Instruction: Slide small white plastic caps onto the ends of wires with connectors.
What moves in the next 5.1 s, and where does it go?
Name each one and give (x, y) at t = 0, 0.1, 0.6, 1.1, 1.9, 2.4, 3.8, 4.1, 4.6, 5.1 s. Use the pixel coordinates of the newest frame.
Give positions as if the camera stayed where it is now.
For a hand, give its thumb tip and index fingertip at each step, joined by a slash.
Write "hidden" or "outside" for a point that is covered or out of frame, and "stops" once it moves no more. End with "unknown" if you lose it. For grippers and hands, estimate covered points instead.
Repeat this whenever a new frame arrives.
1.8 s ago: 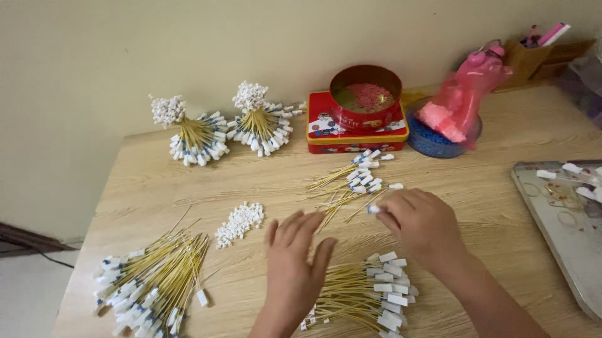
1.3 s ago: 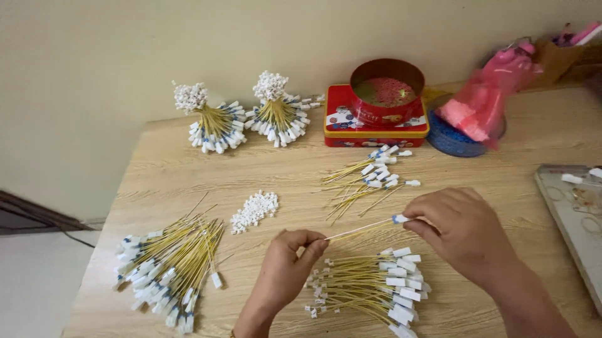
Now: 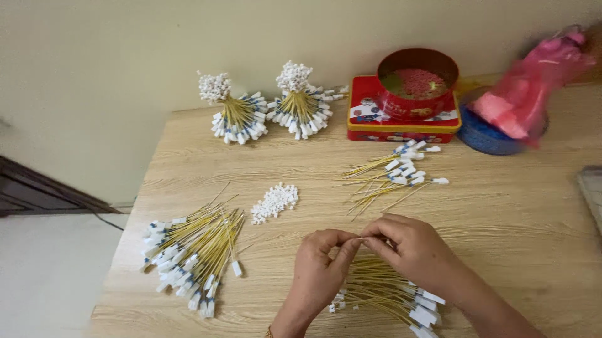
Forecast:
yellow wire with white connector: (391, 242) (389, 239) (397, 236) (393, 238) (394, 241) (393, 245) (391, 248) (393, 248) (394, 258) hidden
yellow wire with white connector: (415, 192) (415, 192) (415, 192) (415, 192) (415, 192) (415, 192) (415, 192) (415, 192) (421, 195) (404, 228)
small white plastic cap: hidden hidden hidden (350, 231) (355, 236) (356, 237) (356, 241) (357, 242) hidden hidden
left hand: (355, 241)/(354, 240) (345, 237)/(345, 231) (297, 209)/(292, 209) (341, 230)/(348, 224) (344, 233)/(352, 230) (349, 238)/(355, 234) (351, 242)/(356, 238) (351, 242)/(356, 238) (347, 254)/(348, 248) (401, 240)/(395, 216)
right hand: (367, 244)/(367, 234) (369, 241)/(368, 232) (368, 235)/(372, 236) (369, 237)/(371, 240) (369, 241)/(373, 240) (369, 244)/(373, 239) (364, 244)/(364, 241) (367, 246)/(366, 246) (437, 189)/(439, 174) (427, 236)/(428, 224)

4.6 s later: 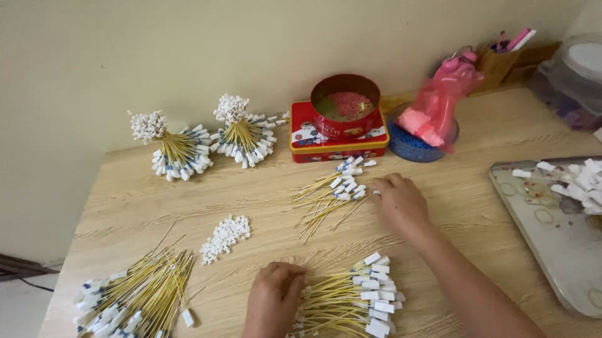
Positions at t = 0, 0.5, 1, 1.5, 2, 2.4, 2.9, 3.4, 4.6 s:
yellow wire with white connector: (358, 207) (335, 243) (325, 255) (323, 257) (329, 264) (329, 261) (333, 254) (336, 251) (336, 257)
left hand: (299, 276)/(299, 269) (339, 254)/(332, 231) (292, 269)/(293, 263) (299, 271)/(301, 270) (301, 265)/(301, 264) (299, 267)/(302, 263) (253, 247)/(251, 239) (253, 238)/(248, 238) (298, 260)/(305, 257)
right hand: (373, 198)/(372, 184) (362, 245)/(360, 234) (367, 256)/(360, 244) (357, 257)/(351, 244) (311, 267)/(306, 255) (310, 261)/(310, 256) (315, 257)/(318, 252) (316, 252)/(318, 249) (311, 261)/(315, 263)

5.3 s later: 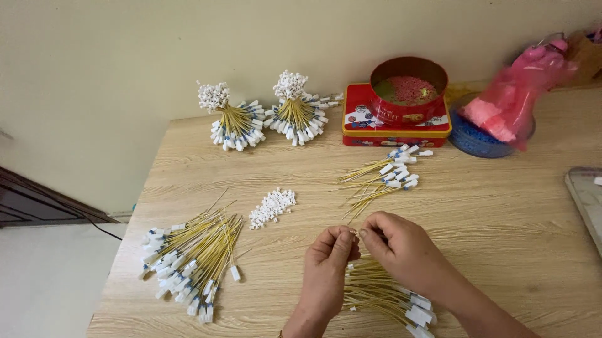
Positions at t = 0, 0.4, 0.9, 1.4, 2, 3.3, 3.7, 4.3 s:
yellow wire with white connector: hidden hidden hidden hidden (373, 199) (386, 240) (390, 245) (387, 237)
small white plastic cap: (353, 232) (350, 236) (351, 237) (356, 238) (353, 258) hidden hidden hidden
left hand: (346, 233)/(355, 236) (343, 238)/(349, 232) (346, 239)/(350, 234) (351, 243)/(355, 237) (346, 247)/(348, 233) (350, 241)/(353, 241) (352, 243)/(354, 243) (293, 213)/(287, 208)
right hand: (364, 236)/(368, 236) (365, 237)/(369, 241) (364, 239)/(367, 241) (363, 240)/(365, 239) (397, 191)/(399, 181) (360, 241)/(360, 236) (365, 243)/(365, 241) (359, 238)/(361, 240)

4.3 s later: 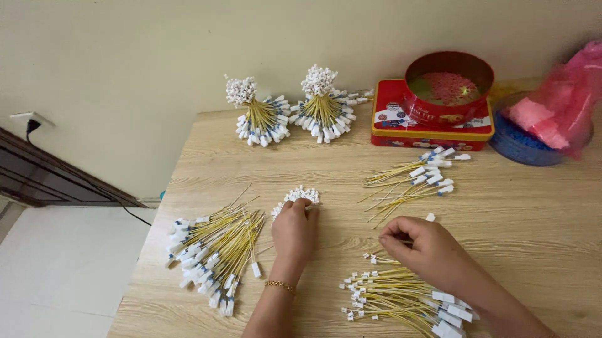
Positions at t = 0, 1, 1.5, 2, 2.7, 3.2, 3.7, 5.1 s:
yellow wire with white connector: (412, 241) (414, 246) (413, 247) (412, 246) (411, 250) (413, 253) (413, 253) (427, 245)
small white plastic cap: hidden (364, 238) (376, 244) (369, 240) (373, 244) (375, 248) (376, 247) (373, 243)
left hand: (314, 210)/(308, 205) (357, 237)/(363, 233) (368, 245)/(373, 242) (359, 240)/(366, 235) (366, 248)/(369, 237) (368, 250)/(369, 234) (371, 250)/(372, 238) (365, 244)/(366, 234)
right hand: (382, 240)/(383, 243) (385, 244)/(386, 248) (385, 246)/(387, 249) (386, 244)/(388, 246) (384, 249)/(388, 248) stops

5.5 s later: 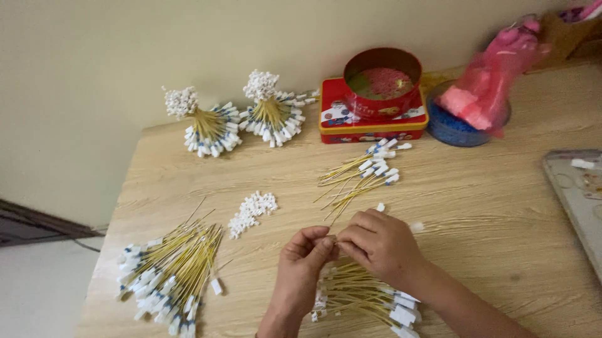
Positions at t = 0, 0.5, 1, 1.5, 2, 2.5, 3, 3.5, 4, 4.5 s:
yellow wire with white connector: (378, 236) (372, 247) stops
yellow wire with white connector: hidden (367, 192) (365, 239) (358, 237) (369, 242) (369, 242) (373, 239) (374, 240) (370, 245) (367, 247)
left hand: (328, 242)/(328, 232) (335, 249)/(333, 244) (361, 242)/(357, 226) (333, 247)/(336, 247) (334, 247)/(337, 243) (331, 243)/(333, 239) (310, 235)/(307, 225) (276, 214)/(272, 213) (326, 249)/(329, 240) (325, 251)/(329, 241)
right hand: (344, 246)/(347, 238) (392, 189)/(392, 181) (376, 249)/(373, 234) (360, 243)/(355, 227) (346, 241)/(347, 243) (344, 241)/(346, 243) (349, 241)/(352, 240) (349, 241)/(354, 245) (347, 246)/(350, 249) (345, 247)/(349, 249)

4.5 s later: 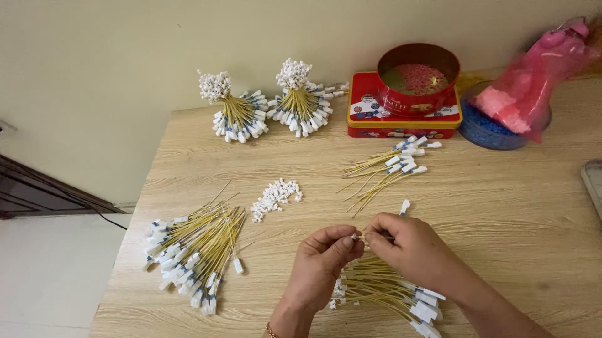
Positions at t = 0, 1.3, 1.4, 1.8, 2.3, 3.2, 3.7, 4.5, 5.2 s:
yellow wire with white connector: hidden (391, 184) (392, 185) (391, 227) (381, 221) (386, 235) (389, 230) (389, 233) (387, 237)
left hand: (347, 240)/(351, 231) (345, 240)/(346, 232) (348, 238)/(348, 228) (392, 227)/(387, 209) (352, 230)/(349, 230) (348, 237)/(345, 230) (303, 203)/(296, 198) (339, 235)/(341, 229) (342, 239)/(344, 231)
right hand: (369, 237)/(372, 240) (422, 175)/(422, 162) (420, 180)/(422, 166) (413, 226)/(418, 214) (409, 227)/(408, 209) (363, 236)/(361, 227) (361, 231)/(363, 224) (362, 235)/(360, 237) (362, 239)/(363, 238)

